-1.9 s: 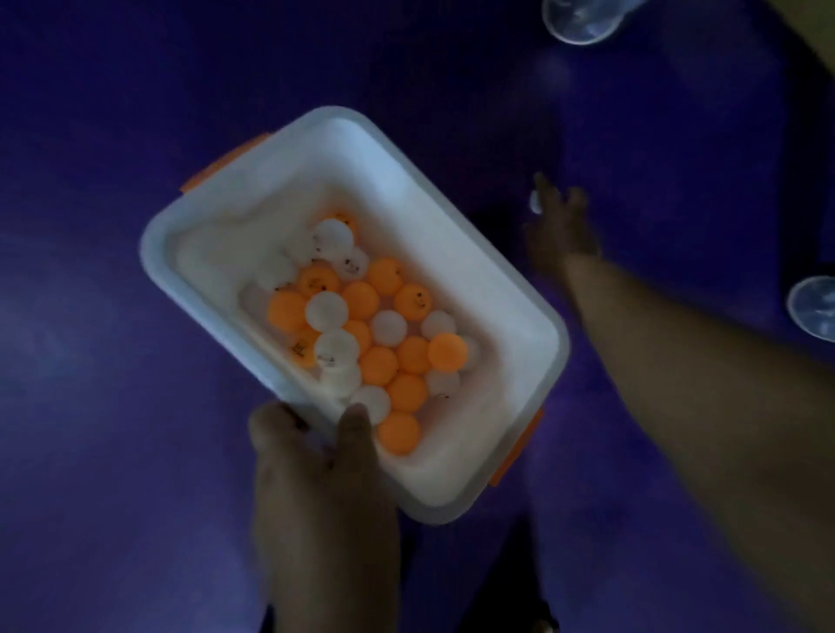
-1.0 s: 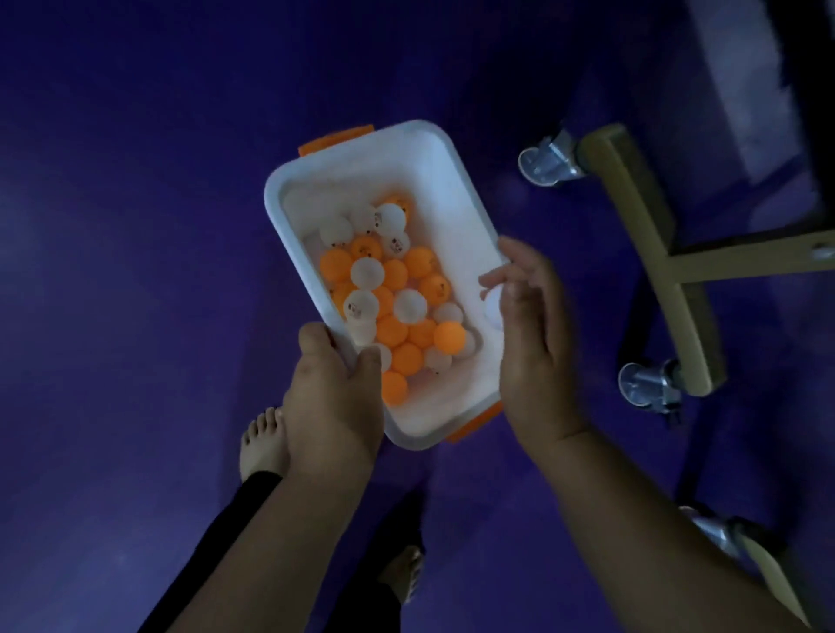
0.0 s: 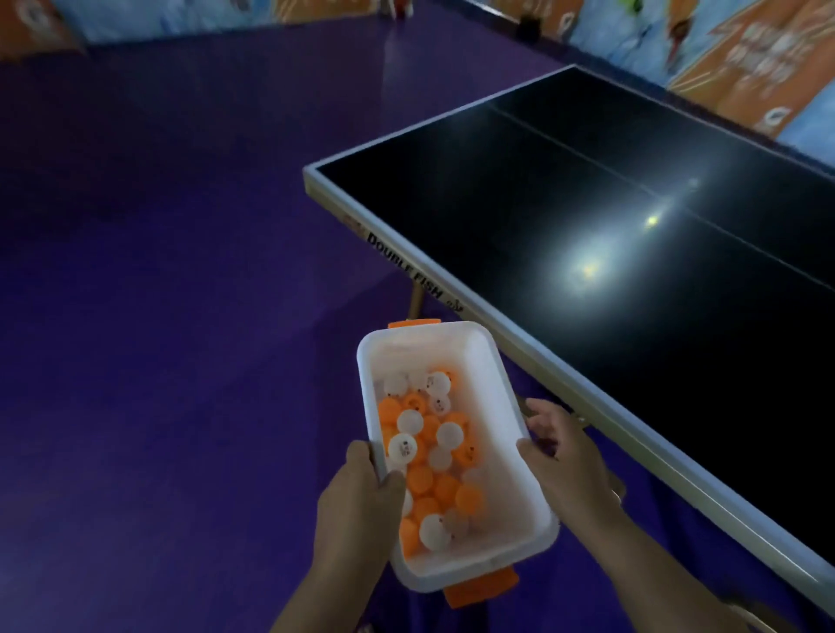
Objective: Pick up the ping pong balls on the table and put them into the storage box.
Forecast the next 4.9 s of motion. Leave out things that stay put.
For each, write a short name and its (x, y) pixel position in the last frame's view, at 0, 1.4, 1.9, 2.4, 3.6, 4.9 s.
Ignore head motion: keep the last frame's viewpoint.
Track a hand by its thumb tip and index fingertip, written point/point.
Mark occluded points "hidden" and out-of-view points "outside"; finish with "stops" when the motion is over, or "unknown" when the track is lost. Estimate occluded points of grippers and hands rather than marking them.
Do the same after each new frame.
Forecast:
white plastic storage box with orange latches: (450, 454) outside outside outside outside outside
left hand: (393, 461)/(388, 463) outside outside outside outside outside
right hand: (517, 437)/(523, 397) outside outside outside outside outside

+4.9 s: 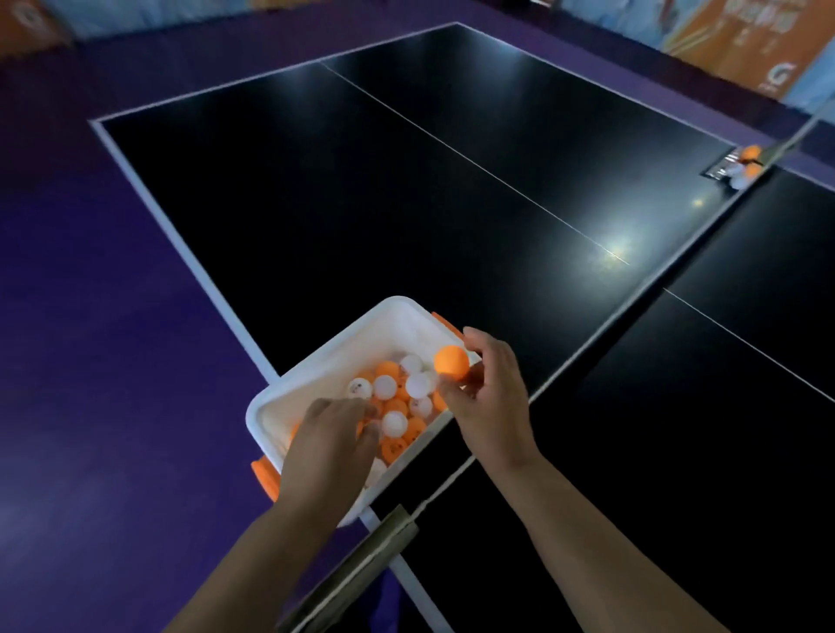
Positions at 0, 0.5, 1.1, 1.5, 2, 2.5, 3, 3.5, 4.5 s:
white plastic storage box with orange latches: (368, 407) (367, 404) (7, 456) outside outside outside hidden hidden hidden
left hand: (373, 418)/(380, 404) (260, 460)/(268, 437) outside outside outside unknown
right hand: (440, 375)/(461, 331) (466, 367)/(461, 360) (179, 396)/(182, 387) (1, 510)/(3, 498) outside outside unknown

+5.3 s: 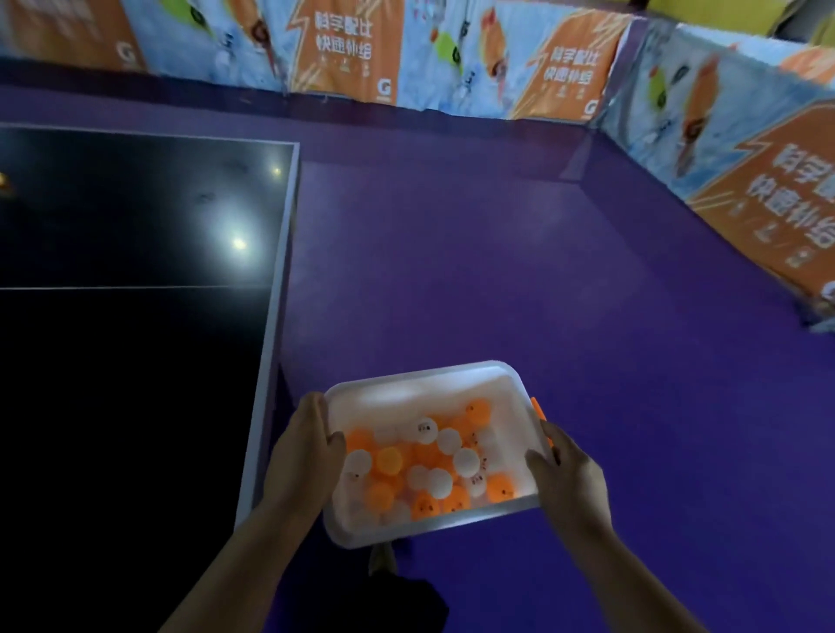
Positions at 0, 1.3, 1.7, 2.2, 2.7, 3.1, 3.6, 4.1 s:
white plastic storage box with orange latches: (433, 453) (362, 129) (315, 81) (279, 56) (219, 52) (138, 28) (43, 34) outside
left hand: (340, 429)/(331, 407) (321, 129)/(313, 115) (279, 77)/(273, 66) (248, 59)/(237, 55) (199, 61)/(185, 57) (118, 36)/(101, 32) (33, 42)/(12, 41) outside
right hand: (536, 453)/(530, 423) (398, 122)/(393, 119) (350, 78)/(346, 75) (305, 49)/(299, 45) (232, 40)/(224, 39) (148, 18)/(137, 11) (41, 21)/(31, 20) outside

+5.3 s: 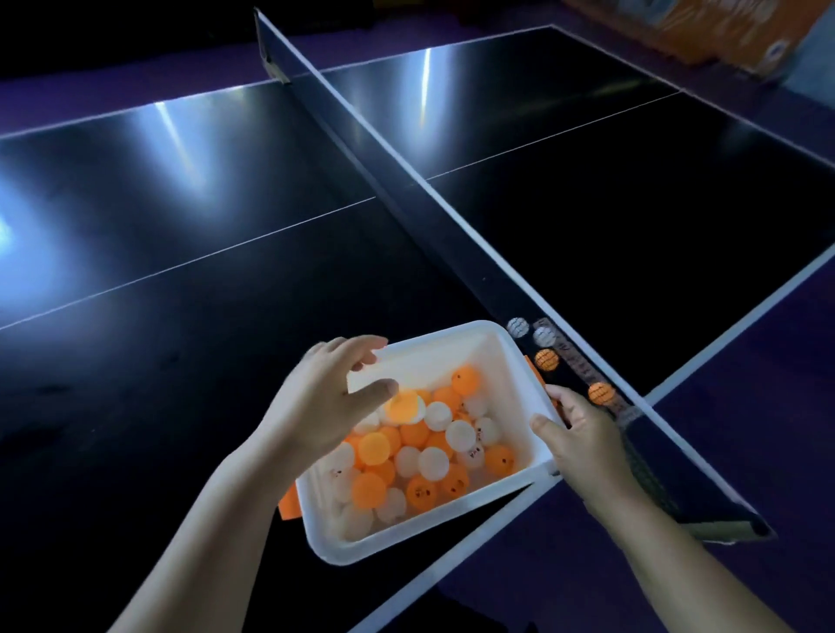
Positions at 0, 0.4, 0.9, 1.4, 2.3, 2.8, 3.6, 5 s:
white plastic storage box with orange latches: (424, 441) (763, 429) outside outside (714, 264) (655, 263) (641, 262) (642, 260)
orange ping pong ball: (601, 393) (601, 393) (601, 393) (601, 393) (601, 393) (598, 374) hidden hidden
left hand: (389, 375)/(387, 335) (667, 315)/(657, 307) outside (792, 289)/(788, 299) (699, 325)/(680, 326) (625, 354)/(601, 353) (590, 347)/(564, 340) (550, 304)/(528, 301)
right hand: (533, 414)/(526, 390) outside outside outside (741, 243)/(733, 236) (680, 240)/(675, 232) (665, 237)/(660, 232) (665, 237)/(661, 231)

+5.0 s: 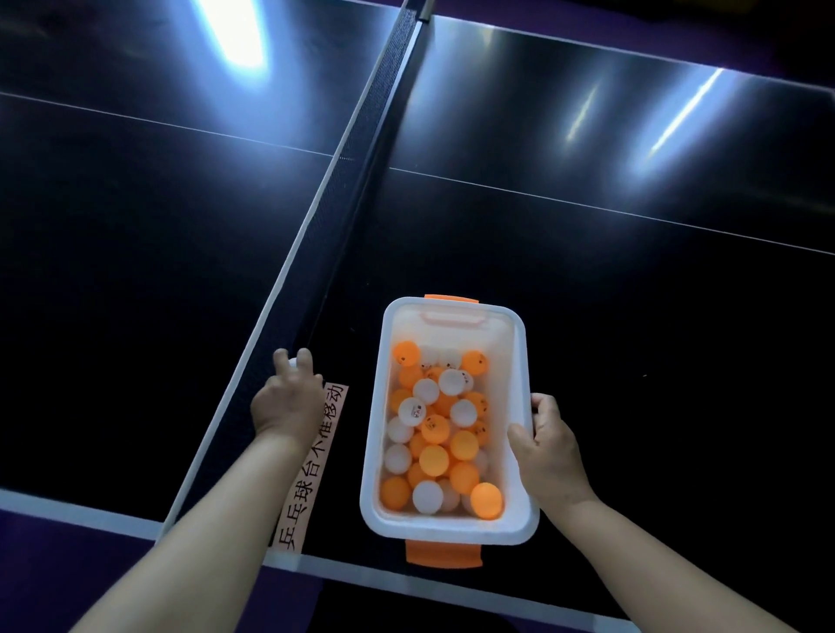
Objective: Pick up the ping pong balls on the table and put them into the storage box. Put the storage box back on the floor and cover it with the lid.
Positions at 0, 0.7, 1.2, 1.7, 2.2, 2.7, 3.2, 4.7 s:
white plastic storage box with orange latches: (450, 422) (452, 424) (564, 472) outside outside outside outside outside
white ping pong ball: (294, 365) (446, 349) hidden hidden hidden hidden hidden hidden
left hand: (310, 378)/(297, 355) (466, 330)/(441, 324) (558, 417)/(561, 402) outside outside outside outside outside
right hand: (513, 420)/(515, 408) (506, 419)/(509, 413) (620, 502)/(619, 505) outside outside outside outside (648, 626)/(651, 631)

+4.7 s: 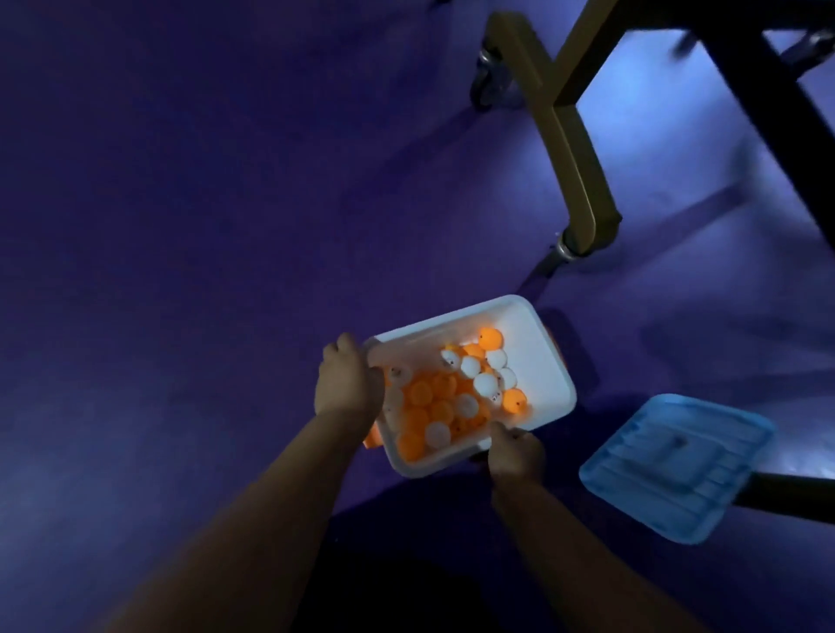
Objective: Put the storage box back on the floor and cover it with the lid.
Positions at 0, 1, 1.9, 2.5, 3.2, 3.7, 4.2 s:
white plastic storage box with orange latches: (467, 385) (476, 436) stops
blue lid with orange handle: (677, 467) (694, 493) (594, 342) (492, 369) (484, 376) stops
left hand: (370, 362)/(354, 346) (565, 438)/(584, 416) (448, 303)/(442, 283) (402, 364)/(379, 330) (412, 376)/(373, 350) (409, 374)/(387, 345) (403, 368)/(387, 336)
right hand: (491, 423)/(483, 437) (724, 544)/(737, 543) (639, 424)/(640, 410) (570, 415)/(570, 393) (569, 381)/(576, 360) (550, 360)/(561, 373) (553, 359)/(550, 367)

